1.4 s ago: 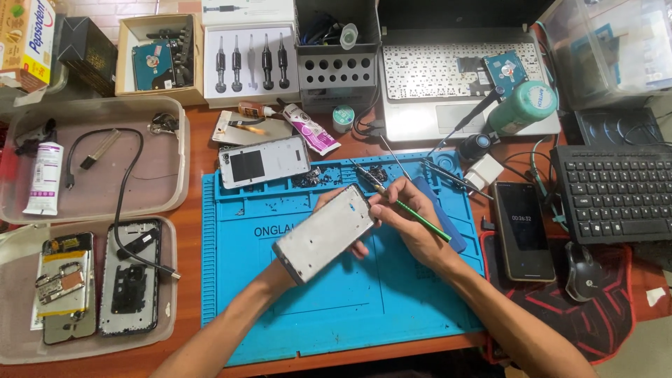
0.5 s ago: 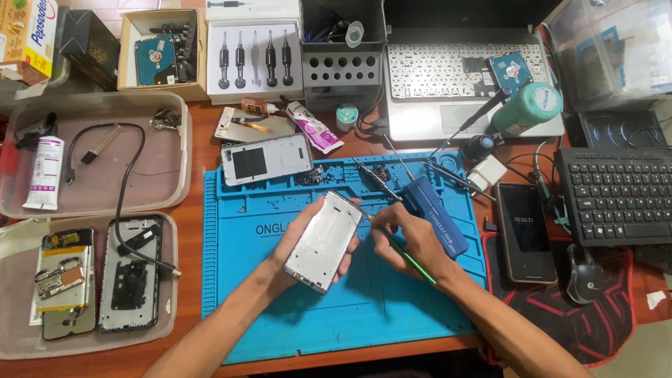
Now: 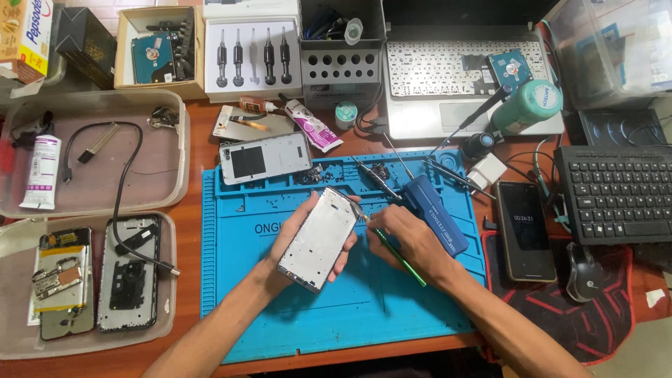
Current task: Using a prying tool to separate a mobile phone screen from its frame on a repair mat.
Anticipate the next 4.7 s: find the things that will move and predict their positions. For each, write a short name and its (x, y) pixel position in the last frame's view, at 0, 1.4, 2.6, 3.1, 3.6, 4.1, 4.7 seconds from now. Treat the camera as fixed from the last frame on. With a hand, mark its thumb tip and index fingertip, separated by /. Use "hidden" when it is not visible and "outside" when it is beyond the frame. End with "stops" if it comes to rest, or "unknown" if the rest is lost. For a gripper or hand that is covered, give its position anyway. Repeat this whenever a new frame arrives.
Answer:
silver phone frame with dark edges: (319, 239) (317, 239) (316, 239) (321, 243) (324, 250) stops
green-handled prying tool: (393, 250) (399, 238) (393, 239) (390, 237) (393, 239) stops
left hand: (315, 193)/(361, 202) (318, 195)/(360, 214) (315, 194)/(360, 213) (321, 199)/(362, 214) (331, 204)/(365, 235) (332, 206)/(364, 240) (333, 208)/(366, 250)
right hand: (368, 235)/(369, 234) (372, 222)/(374, 219) (366, 222)/(367, 218) (361, 226)/(364, 224) (364, 221)/(371, 226) (363, 225)/(371, 228) (364, 231)/(370, 234)

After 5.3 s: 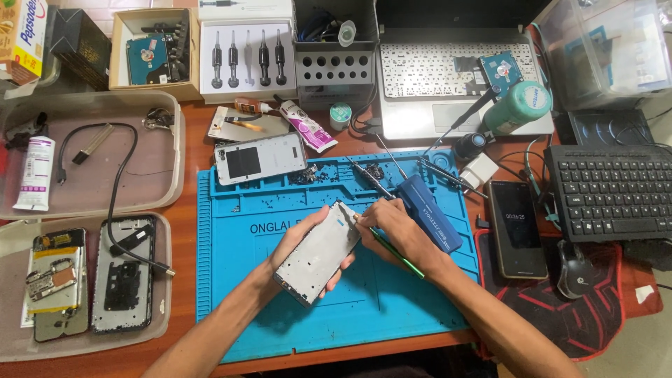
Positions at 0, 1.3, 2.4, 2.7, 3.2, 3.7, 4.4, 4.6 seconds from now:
silver phone frame with dark edges: (319, 253) (317, 228) (305, 221) stops
green-handled prying tool: (385, 244) (392, 241) (370, 262) (370, 261) (361, 252) (367, 259) stops
left hand: (328, 206)/(358, 250) (295, 199)/(327, 192) (317, 217)/(309, 190) (317, 218)/(315, 192) (319, 221)/(314, 193) (320, 219)/(311, 193) (321, 221)/(318, 192) (320, 221)/(316, 190)
right hand: (357, 229)/(363, 231) (362, 218)/(361, 215) (349, 247)/(352, 251) (350, 247)/(351, 251) (342, 240)/(345, 245) (345, 246)/(349, 251) stops

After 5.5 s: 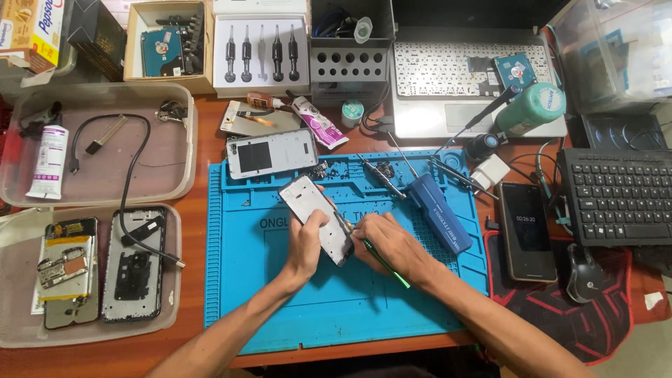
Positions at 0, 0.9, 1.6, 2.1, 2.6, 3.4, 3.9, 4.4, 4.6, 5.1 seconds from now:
silver phone frame with dark edges: (317, 220) (314, 220) (315, 220) (316, 219) (316, 220) (312, 219) (315, 223) (325, 228) (336, 236) (338, 236)
green-handled prying tool: (374, 251) (383, 258) (384, 260) (378, 259) (373, 253) (378, 258) (369, 249) (371, 246) stops
left hand: (333, 215)/(325, 190) (325, 213)/(323, 186) (325, 215)/(323, 186) (327, 216)/(326, 188) (329, 217)/(321, 190) (339, 213)/(321, 186) (333, 217)/(324, 190) (337, 225)/(340, 199) (344, 235)/(361, 217) (347, 232)/(365, 230)
right hand: (354, 239)/(358, 243) (354, 241)/(356, 237) (355, 246)/(360, 248) (354, 242)/(358, 244) (352, 241)/(354, 242) (352, 244)/(356, 248) (345, 236)/(349, 237) (347, 231)/(350, 230) (347, 228)/(353, 225) (348, 226)/(354, 222)

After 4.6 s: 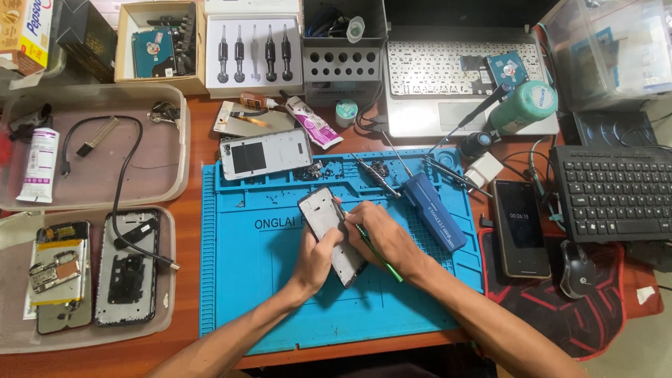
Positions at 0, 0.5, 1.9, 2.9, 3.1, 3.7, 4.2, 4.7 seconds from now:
silver phone frame with dark edges: (333, 236) (335, 237) (332, 241) (333, 243) (331, 245) (320, 244) (324, 246) (329, 246)
left hand: (341, 235)/(357, 217) (344, 233)/(361, 231) (330, 224)/(327, 189) (333, 226)/(335, 193) (332, 226)/(337, 197) stops

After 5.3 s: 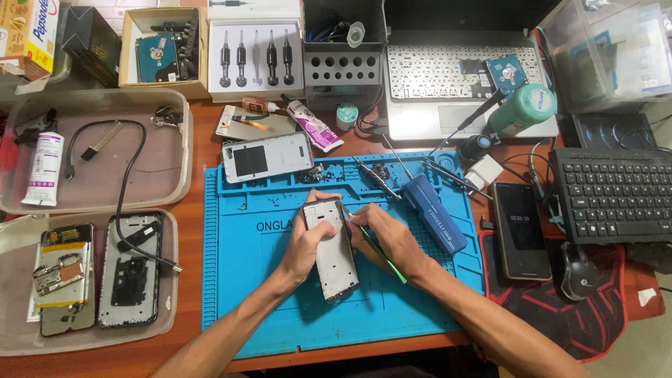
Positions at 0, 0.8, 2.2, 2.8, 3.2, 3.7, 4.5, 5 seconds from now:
silver phone frame with dark edges: (331, 249) (326, 250) (328, 247) (328, 249) (329, 250) (326, 249) (317, 249) (318, 249)

